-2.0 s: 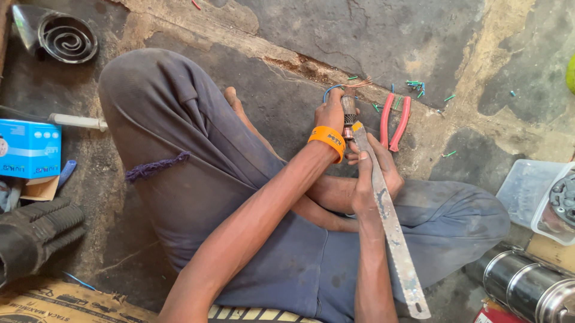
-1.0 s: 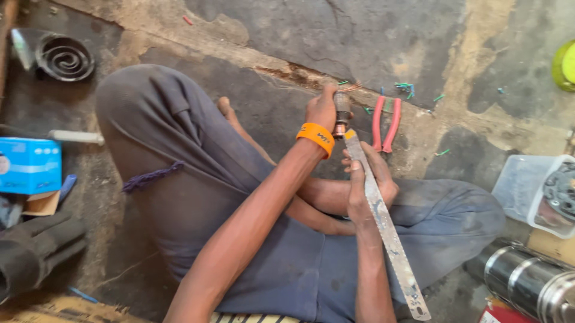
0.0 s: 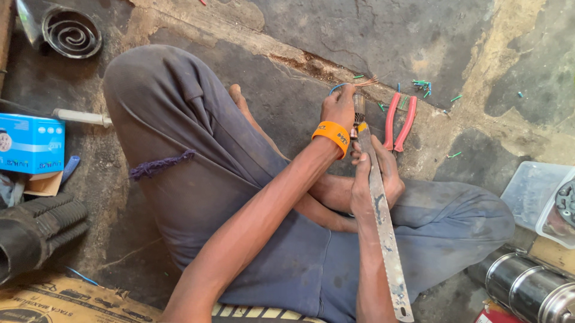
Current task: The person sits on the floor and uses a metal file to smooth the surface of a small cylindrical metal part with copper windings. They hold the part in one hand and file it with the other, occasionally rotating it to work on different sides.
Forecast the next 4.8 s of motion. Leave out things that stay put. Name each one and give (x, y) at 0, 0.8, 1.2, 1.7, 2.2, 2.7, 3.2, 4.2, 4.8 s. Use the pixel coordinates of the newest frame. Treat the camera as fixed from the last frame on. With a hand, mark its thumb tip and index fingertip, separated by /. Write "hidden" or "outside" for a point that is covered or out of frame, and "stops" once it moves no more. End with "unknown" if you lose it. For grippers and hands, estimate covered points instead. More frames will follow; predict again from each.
cylindrical motor armature with copper end: (358, 114) (339, 90) (352, 105) (353, 108) (356, 109) (359, 110) (359, 113) (342, 96) (356, 113)
long flat metal blade with orange tip: (385, 223) (419, 225) (422, 206) (419, 195) (423, 195) (411, 219) (403, 228) (413, 229) (404, 230)
left hand: (351, 84)/(358, 98) (327, 60)/(343, 72) (345, 77)/(358, 88) (347, 79)/(359, 91) (349, 80)/(360, 93) (350, 80)/(362, 92) (351, 80)/(362, 94) (326, 71)/(343, 82) (346, 86)/(356, 93)
right hand: (365, 155)/(373, 137) (384, 163)/(383, 142) (387, 176)/(386, 138) (402, 179)/(383, 142) (408, 178)/(387, 142) (386, 160)/(376, 142) (379, 158)/(364, 161) (388, 165)/(373, 171) (378, 160)/(363, 166)

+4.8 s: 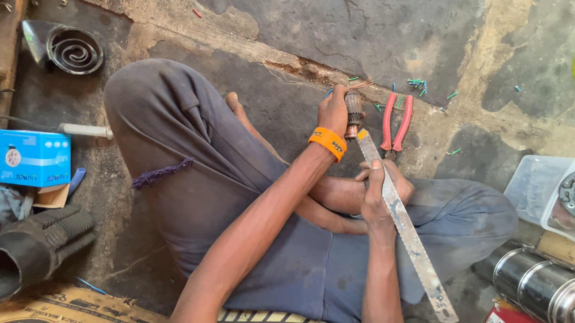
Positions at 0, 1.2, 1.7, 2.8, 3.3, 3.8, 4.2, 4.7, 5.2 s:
long flat metal blade with orange tip: (406, 229) (405, 223) (403, 227) (399, 231) (396, 233) (399, 229) (394, 228) (384, 235) (396, 228)
left hand: (343, 89)/(354, 95) (341, 83)/(356, 92) (346, 92)/(357, 99) (339, 89)/(351, 94) (342, 88)/(353, 98) (346, 87)/(357, 94) (344, 88)/(354, 94) (336, 78)/(350, 87) (350, 85)/(361, 93)
right hand: (377, 159)/(363, 166) (379, 162)/(364, 167) (375, 162)/(362, 167) (370, 162)/(359, 167) (390, 167)/(377, 163) (379, 162)/(367, 162) (373, 159)/(362, 162) (353, 163)/(344, 171) (377, 160)/(363, 163)

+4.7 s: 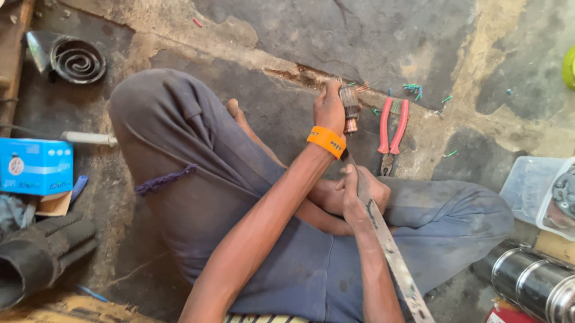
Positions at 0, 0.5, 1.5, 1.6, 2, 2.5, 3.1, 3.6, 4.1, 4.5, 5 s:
cylindrical motor armature with copper end: (350, 109) (356, 117) (348, 115) (350, 116) (345, 120) (312, 88) (354, 117) (355, 124) (352, 121) (348, 116) (353, 122)
long flat metal blade with orange tip: (385, 237) (396, 229) (382, 229) (384, 229) (377, 224) (400, 241) (397, 228) (391, 233) (389, 235) (391, 235) (394, 233)
left hand: (334, 83)/(347, 92) (347, 90)/(359, 98) (334, 89)/(349, 98) (337, 90)/(352, 99) (330, 95)/(348, 102) (289, 70)/(309, 79) (342, 89)/(358, 98) (346, 96)/(357, 102) (340, 91)/(356, 104) (339, 86)/(350, 97) (346, 94)/(351, 107)
right hand: (352, 167)/(343, 174) (375, 163)/(362, 167) (365, 162)/(354, 168) (367, 160)/(355, 166) (360, 160)/(351, 164) (376, 177)/(362, 185) (374, 168)/(360, 172) (371, 164)/(357, 171) (368, 169)/(355, 176) stops

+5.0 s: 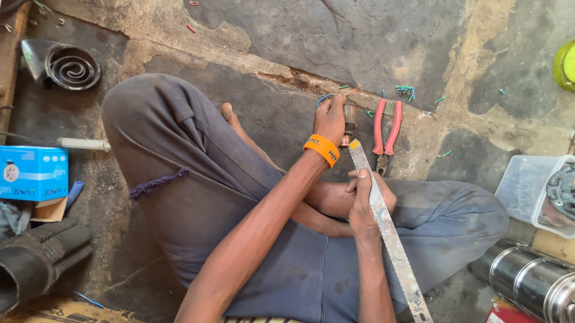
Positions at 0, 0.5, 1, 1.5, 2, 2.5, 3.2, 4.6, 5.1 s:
cylindrical motor armature with copper end: (349, 124) (351, 126) (342, 123) (333, 113) (345, 125) (342, 124) (340, 126) (347, 130) (345, 130)
long flat metal blade with orange tip: (390, 234) (385, 229) (377, 233) (392, 235) (386, 237) (377, 236) (378, 237) (384, 235) (379, 233)
left hand: (340, 96)/(346, 109) (342, 95)/(343, 112) (333, 96)/(340, 112) (322, 83)/(337, 92) (344, 95)/(352, 103) (336, 97)/(342, 103) (332, 100)/(339, 109) (341, 102)/(347, 114) (340, 101)/(345, 113)

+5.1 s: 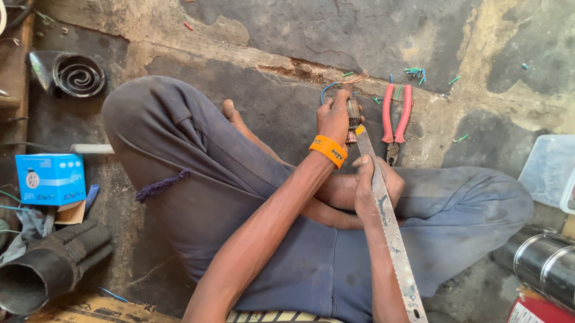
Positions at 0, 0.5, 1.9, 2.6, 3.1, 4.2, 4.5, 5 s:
long flat metal blade with orange tip: (391, 225) (410, 228) (406, 229) (400, 228) (393, 226) (400, 226) (402, 229) (409, 228)
left hand: (346, 90)/(352, 101) (346, 87)/(352, 97) (351, 89)/(359, 98) (342, 88)/(352, 97) (338, 87)/(348, 95) (348, 90)/(355, 98) (348, 88)/(356, 97) (355, 84)/(362, 94)
right hand: (367, 158)/(357, 166) (374, 161)/(360, 171) (379, 160)/(365, 171) (371, 158)/(360, 170) (368, 157)/(357, 169) (372, 157)/(361, 169) stops

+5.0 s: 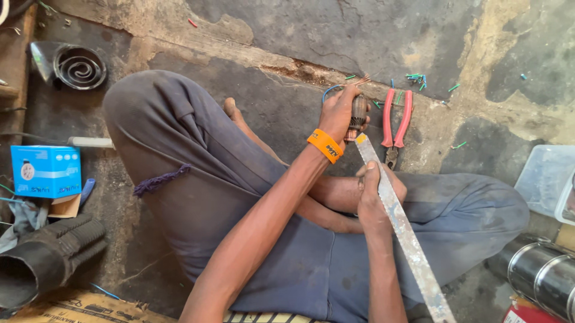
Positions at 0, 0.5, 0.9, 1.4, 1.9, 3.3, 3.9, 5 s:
long flat metal blade with orange tip: (405, 232) (403, 232) (414, 234) (421, 239) (428, 239) (420, 232) stops
right hand: (372, 163)/(361, 176) (368, 164)/(357, 179) (387, 166)/(380, 146) (379, 168)/(375, 154) (378, 166)/(378, 151) (373, 160)/(375, 146) (359, 162)/(359, 149) (373, 162)/(374, 148)

